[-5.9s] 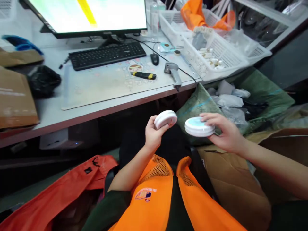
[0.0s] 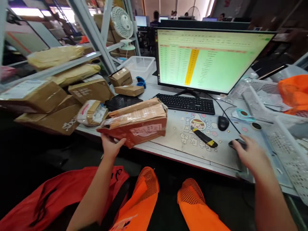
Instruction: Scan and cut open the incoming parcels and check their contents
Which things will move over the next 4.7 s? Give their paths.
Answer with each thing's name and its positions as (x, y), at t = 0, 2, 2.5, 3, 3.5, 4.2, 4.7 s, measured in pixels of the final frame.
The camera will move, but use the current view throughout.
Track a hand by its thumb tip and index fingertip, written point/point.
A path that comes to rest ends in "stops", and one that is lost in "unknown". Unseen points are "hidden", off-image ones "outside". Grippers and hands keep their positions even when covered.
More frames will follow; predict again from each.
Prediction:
brown printed cardboard box: (136, 123) (136, 119) (180, 134) (184, 142) (188, 144) (185, 145) (175, 133)
black and yellow utility knife: (205, 137) (205, 137) (220, 139) (211, 171) (237, 158) (241, 168) (212, 128)
grey barcode scanner: (242, 154) (252, 156) stops
left hand: (126, 137)/(108, 127) (116, 108)/(110, 103) (174, 121)/(172, 102) (190, 162)/(193, 119) (190, 155)/(200, 128) (183, 155)/(191, 125) (164, 131)/(156, 100)
right hand: (229, 141)/(234, 136) (194, 117)/(197, 114) (218, 144)/(218, 136) (217, 184)/(213, 164) (233, 169)/(233, 152) (244, 176)/(241, 159) (220, 128)/(207, 128)

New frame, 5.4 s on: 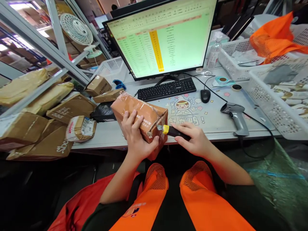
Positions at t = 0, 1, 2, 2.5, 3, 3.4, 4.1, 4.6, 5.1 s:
brown printed cardboard box: (142, 121) (137, 122) (139, 125) (145, 122) (145, 123) (149, 106) (147, 122) (151, 124) (153, 131)
black and yellow utility knife: (174, 132) (147, 109) (116, 122) (170, 117) (199, 111) (178, 120) stops
left hand: (156, 133)/(144, 116) (112, 117)/(102, 110) (152, 133)/(140, 120) (154, 131)/(144, 117) (138, 112)/(140, 99) (142, 97)/(140, 89) (141, 98)/(131, 113) (152, 104)/(145, 107) (143, 100)/(142, 102)
right hand: (175, 136)/(170, 124) (158, 104)/(156, 114) (138, 121)/(141, 111) (178, 118)/(179, 108) (201, 111)/(203, 108) (163, 82)/(168, 78) (153, 105)/(159, 96) (157, 115)/(173, 106) (186, 160)/(186, 152)

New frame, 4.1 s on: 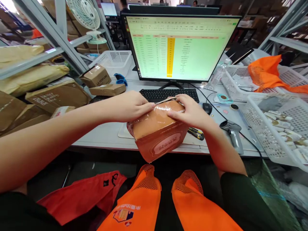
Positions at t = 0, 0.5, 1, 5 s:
brown printed cardboard box: (158, 130) (162, 133) (164, 141) hidden
left hand: (159, 105)/(142, 117) (167, 112)/(156, 112) (157, 106)/(152, 106) unknown
right hand: (167, 114)/(172, 104) (173, 126)/(189, 118) (198, 178)/(198, 169) unknown

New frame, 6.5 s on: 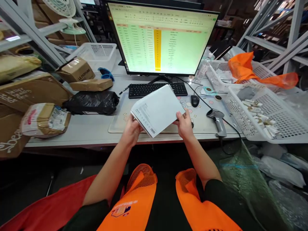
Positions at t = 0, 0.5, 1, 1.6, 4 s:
grey barcode scanner: (217, 120) (216, 119) (216, 118) (216, 116) (189, 126)
pale blue flat packets: (158, 110) (144, 106) (152, 105) (121, 128) hidden
small taped parcel with white label: (46, 120) (46, 120) (46, 120) (46, 120) (150, 112)
left hand: (136, 117)/(138, 110) (136, 117)/(132, 112) (149, 116)/(137, 113) (117, 138)/(103, 131) (149, 121)/(141, 111)
right hand: (177, 111)/(177, 106) (214, 122)/(219, 124) unknown

